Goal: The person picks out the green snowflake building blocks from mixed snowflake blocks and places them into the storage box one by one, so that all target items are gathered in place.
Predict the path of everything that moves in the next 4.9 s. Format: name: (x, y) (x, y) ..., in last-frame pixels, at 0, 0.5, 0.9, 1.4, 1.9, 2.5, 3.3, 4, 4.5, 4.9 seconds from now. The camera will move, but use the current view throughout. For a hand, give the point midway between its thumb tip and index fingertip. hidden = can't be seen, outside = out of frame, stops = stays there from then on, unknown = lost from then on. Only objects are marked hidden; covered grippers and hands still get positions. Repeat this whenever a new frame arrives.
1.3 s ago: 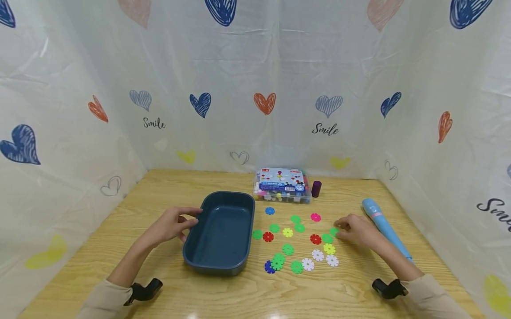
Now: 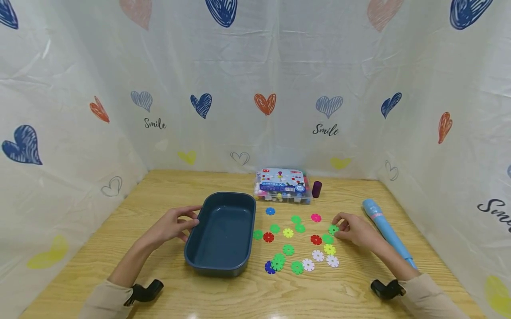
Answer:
green snowflake block: (333, 229) (334, 230) (332, 226) (323, 216) (310, 211) (289, 203) (260, 196) (236, 194) (226, 201) (221, 205)
right hand: (334, 233) (334, 228) (333, 224) (323, 213) (310, 208) (289, 201) (258, 192) (234, 192) (225, 199) (219, 202)

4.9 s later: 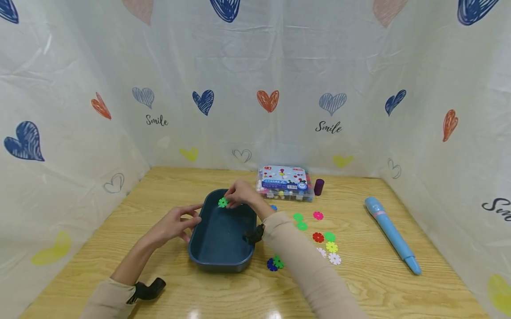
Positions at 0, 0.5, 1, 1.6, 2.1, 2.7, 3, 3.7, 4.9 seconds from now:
right hand: (221, 200) (216, 204) (220, 208) (219, 206) (234, 194) (275, 197) (294, 205) (320, 226) (330, 239)

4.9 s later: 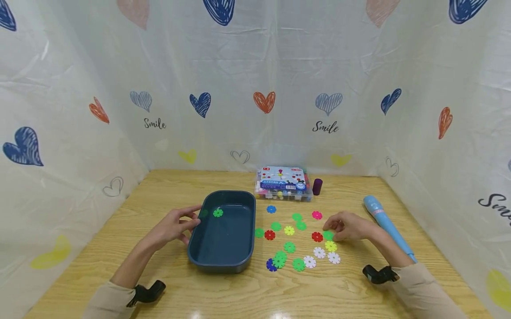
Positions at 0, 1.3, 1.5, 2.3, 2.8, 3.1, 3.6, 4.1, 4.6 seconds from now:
green snowflake block: (329, 236) (329, 233) (329, 232) (319, 220) (305, 214) (296, 211) (279, 204) (261, 204) (246, 204)
right hand: (328, 238) (331, 230) (331, 230) (320, 217) (305, 211) (296, 209) (277, 202) (259, 201) (244, 201)

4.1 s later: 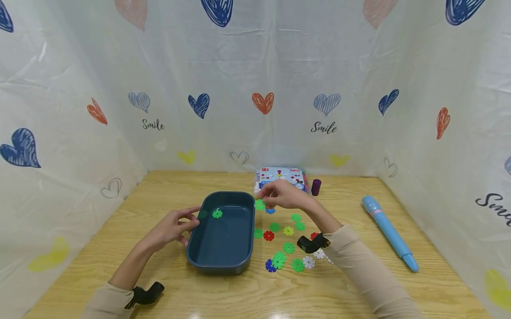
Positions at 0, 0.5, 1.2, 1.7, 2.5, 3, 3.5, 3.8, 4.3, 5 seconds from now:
green snowflake block: (259, 205) (245, 205) (230, 206) (222, 212) (214, 219) (214, 224) stops
right hand: (258, 202) (243, 202) (228, 204) (220, 209) (213, 217) (214, 217) (220, 207) (233, 201) (264, 201) (298, 211)

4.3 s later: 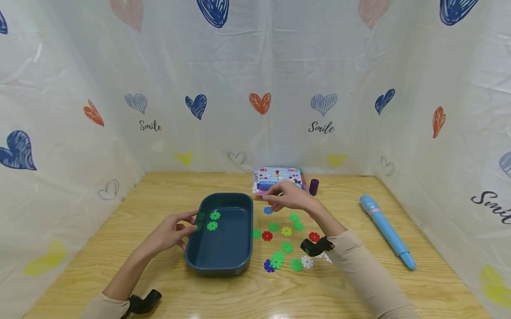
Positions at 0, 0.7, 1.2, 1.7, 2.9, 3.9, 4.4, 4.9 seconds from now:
green snowflake block: (299, 226) (299, 226) (299, 226) (298, 226) (299, 227) (299, 218) (295, 214) (288, 210)
right hand: (262, 201) (296, 210) (301, 223) (298, 228) (298, 229) (298, 217) (293, 210) (285, 207)

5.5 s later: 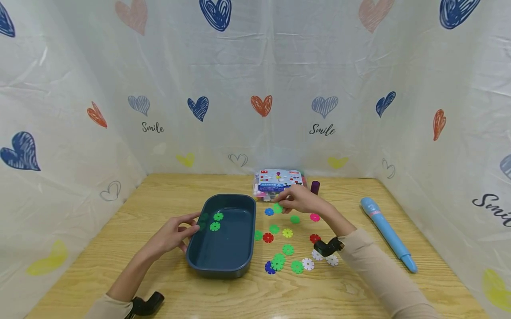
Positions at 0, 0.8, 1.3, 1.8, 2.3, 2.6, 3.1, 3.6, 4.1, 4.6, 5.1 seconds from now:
green snowflake block: (278, 208) (250, 209) (241, 213) (233, 214) (220, 218) (215, 224) (213, 230) (213, 234) stops
right hand: (275, 206) (245, 207) (236, 211) (228, 211) (216, 215) (211, 221) (209, 227) (209, 230) (212, 228) (222, 214) (245, 203)

